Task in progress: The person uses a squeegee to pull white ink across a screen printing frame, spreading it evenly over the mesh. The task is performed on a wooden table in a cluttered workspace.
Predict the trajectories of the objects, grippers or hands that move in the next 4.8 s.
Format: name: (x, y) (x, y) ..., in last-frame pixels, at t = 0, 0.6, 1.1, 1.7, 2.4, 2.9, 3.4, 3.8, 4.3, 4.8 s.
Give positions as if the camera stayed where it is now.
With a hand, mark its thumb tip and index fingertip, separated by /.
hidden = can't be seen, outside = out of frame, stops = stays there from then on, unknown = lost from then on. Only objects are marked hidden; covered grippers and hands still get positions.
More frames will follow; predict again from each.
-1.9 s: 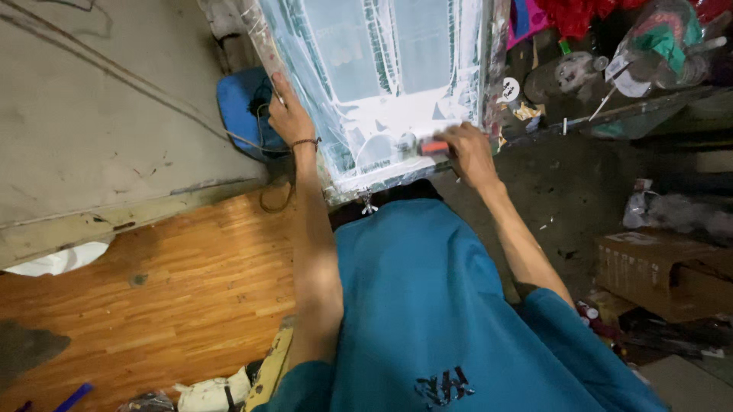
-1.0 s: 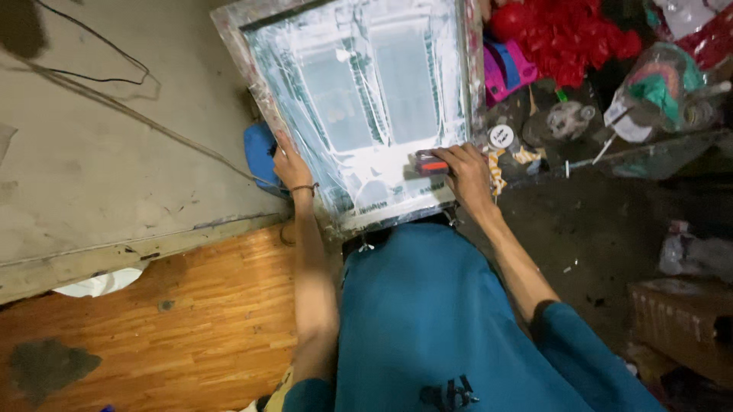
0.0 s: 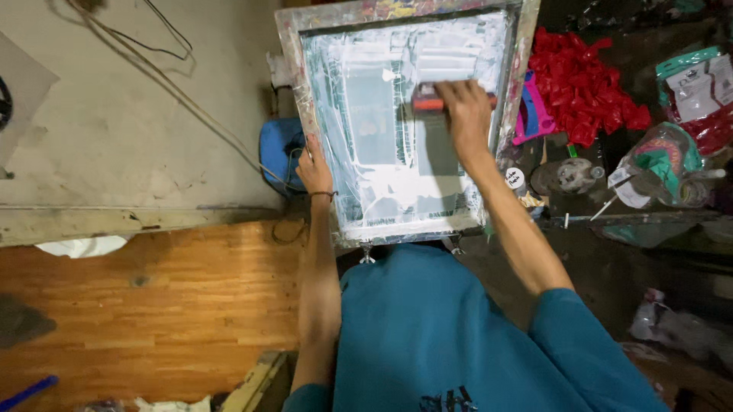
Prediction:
red-handled squeegee: (454, 100) (437, 91) (434, 166) (380, 84) (378, 98) (396, 169) (412, 181) (422, 150) (359, 79) (450, 139)
left hand: (310, 139)/(317, 138) (323, 135)/(325, 149) (323, 137)/(327, 150) (320, 137)/(328, 143) (327, 134)/(337, 154) (321, 126)/(331, 142) (318, 131)/(326, 134) (318, 131)/(328, 136) (320, 136)/(328, 144) (319, 137)/(326, 142)
right hand: (448, 98)/(439, 79) (428, 86)/(424, 83) (426, 163)/(423, 165) (383, 88)/(360, 75) (366, 96)/(368, 98) (394, 180)/(384, 163) (401, 192)/(412, 184) (415, 164)/(416, 144) (344, 88)/(341, 88) (445, 139)/(435, 128)

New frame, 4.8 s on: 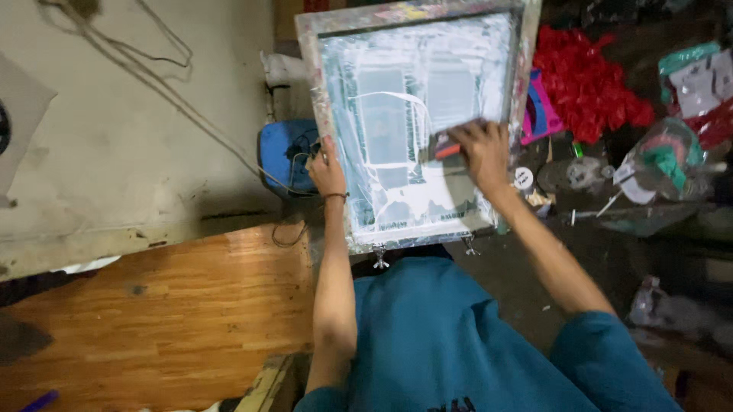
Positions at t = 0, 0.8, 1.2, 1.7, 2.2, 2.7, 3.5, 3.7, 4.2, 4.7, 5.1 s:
red-handled squeegee: (464, 140) (407, 80) (447, 104) (459, 154) (437, 178) (426, 107) (419, 162) (424, 110) (507, 135) (485, 119) (443, 98)
left hand: (327, 140)/(332, 145) (327, 144)/(336, 148) (327, 144)/(336, 148) (325, 141)/(332, 141) (323, 140)/(330, 141) (324, 144)/(330, 143) (325, 141)/(332, 143) (325, 144)/(331, 145) (318, 146)/(324, 149) (321, 145)/(330, 161) (326, 141)/(326, 152)
right hand: (458, 139)/(448, 128) (395, 71)/(383, 69) (432, 104)/(422, 100) (456, 168)/(443, 147) (428, 190)/(435, 178) (424, 123)/(426, 100) (413, 173)/(406, 158) (424, 124)/(413, 102) (501, 150)/(504, 127) (477, 132)/(475, 108) (438, 96)/(430, 89)

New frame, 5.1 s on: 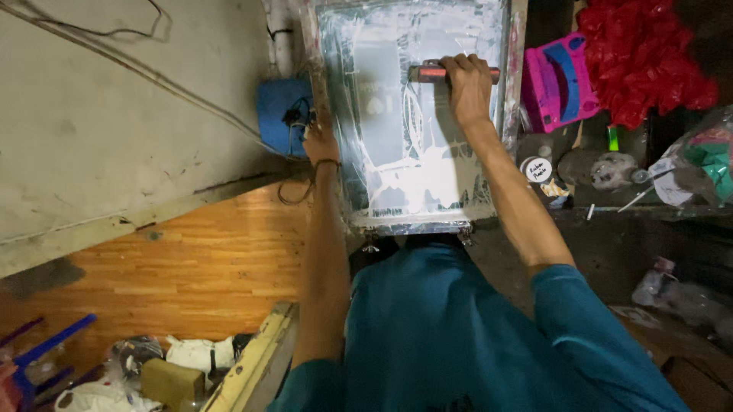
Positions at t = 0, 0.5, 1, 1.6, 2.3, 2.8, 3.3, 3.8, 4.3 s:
red-handled squeegee: (457, 73) (447, 179) (400, 98) (390, 68) (421, 181) (447, 48) (435, 200) (481, 68) (486, 126)
screen printing frame: (415, 112) (418, 109) (432, 119) (422, 109) (422, 113) (425, 112) (421, 110) stops
left hand: (322, 116)/(323, 125) (318, 112)/(329, 111) (318, 134)/(330, 138) (328, 117)/(340, 126) (321, 115)/(333, 118) (312, 130)/(321, 124) (312, 132)/(321, 128) (310, 134)/(320, 134) (311, 131)/(322, 128)
right hand: (451, 71)/(442, 61) (441, 185)/(431, 170) (401, 104)/(375, 90) (388, 71)/(378, 67) (418, 192)/(413, 173) (428, 41)/(418, 33) (424, 201)/(417, 193) (465, 62)/(457, 50) (482, 126)/(473, 124)

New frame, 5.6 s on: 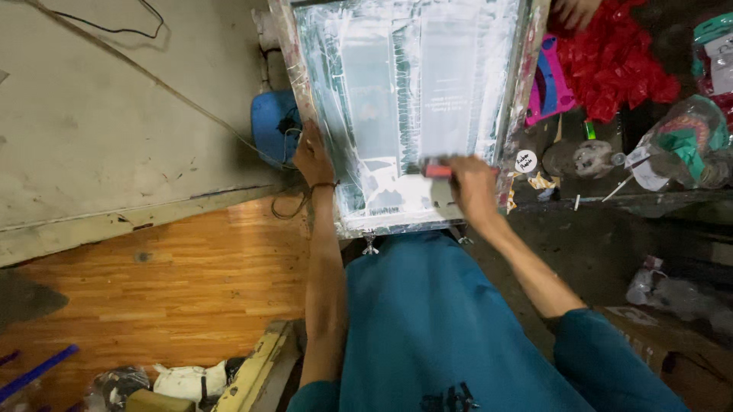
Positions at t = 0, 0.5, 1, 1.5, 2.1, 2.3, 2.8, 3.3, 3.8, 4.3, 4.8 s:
red-handled squeegee: (458, 169) (430, 50) (442, 187) (431, 178) (422, 204) (402, 203) (435, 204) (469, 190) (476, 180) (453, 54) (441, 148)
left hand: (306, 128)/(311, 121) (310, 127)/(315, 125) (309, 125)/(322, 133) (310, 127)/(322, 124) (313, 128)/(319, 121) (312, 130)/(320, 118) (314, 127)/(322, 123) (311, 121)/(319, 118) (302, 128)/(314, 131) (318, 121)/(323, 128) (318, 123)/(318, 134)
right hand: (451, 177)/(442, 165) (418, 48)/(405, 39) (435, 197)/(424, 174) (421, 184)/(411, 166) (427, 214)/(404, 194) (403, 204)/(386, 194) (438, 206)/(419, 198) (464, 200)/(458, 178) (475, 191)/(471, 168) (443, 56)/(435, 48) (436, 148)/(424, 141)

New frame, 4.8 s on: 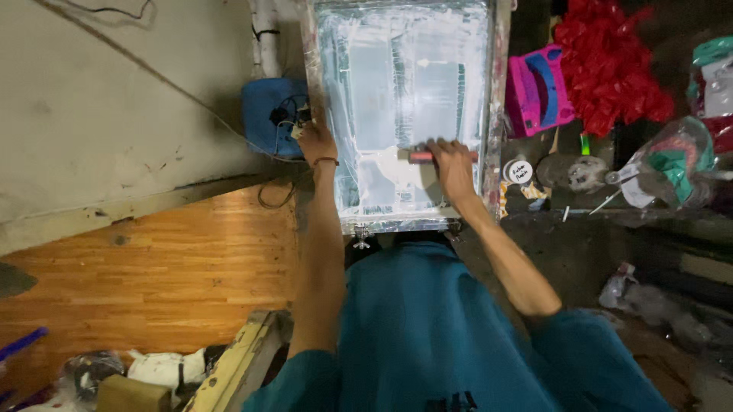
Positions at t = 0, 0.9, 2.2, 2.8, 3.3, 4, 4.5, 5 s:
red-handled squeegee: (443, 156) (389, 73) (444, 206) (476, 198) (478, 200) (464, 199) (457, 205) (457, 219)
screen printing frame: (407, 112) (417, 109) (413, 107) (386, 107) (390, 107) (402, 114) (406, 132) (415, 125)
left hand: (317, 119)/(317, 130) (320, 119)/(324, 130) (303, 113)/(313, 121) (299, 117)/(298, 110) (298, 114)/(307, 127) (307, 118)/(320, 132) (302, 115)/(325, 141) (305, 116)/(311, 116)
right hand: (438, 155)/(427, 147) (393, 79)/(367, 67) (438, 216)/(443, 196) (468, 205)/(477, 186) (468, 206)/(475, 187) (459, 210)/(463, 187) (451, 217)/(456, 196) (447, 229)/(458, 211)

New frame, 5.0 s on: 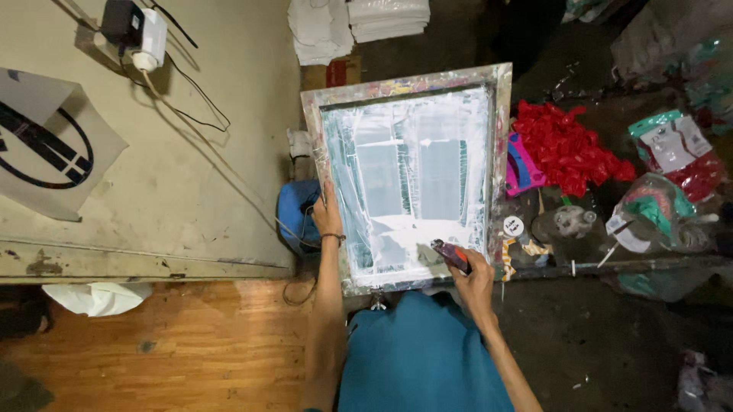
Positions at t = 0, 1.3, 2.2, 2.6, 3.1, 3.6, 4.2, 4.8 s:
red-handled squeegee: (455, 257) (487, 243) (465, 231) (454, 237) (457, 163) (452, 202) (435, 161) (390, 212)
left hand: (326, 181)/(331, 187) (318, 185)/(329, 198) (321, 185)/(329, 192) (326, 183)/(330, 192) (329, 185)/(337, 189) (332, 183)/(339, 187) (335, 209)/(334, 190) (334, 184)/(340, 195)
right hand: (448, 268)/(454, 249) (474, 249)/(488, 247) (454, 236)/(469, 233) (451, 246)/(451, 229) (451, 167)/(443, 159) (443, 203)/(436, 192) (430, 161)/(423, 152) (386, 216)/(382, 215)

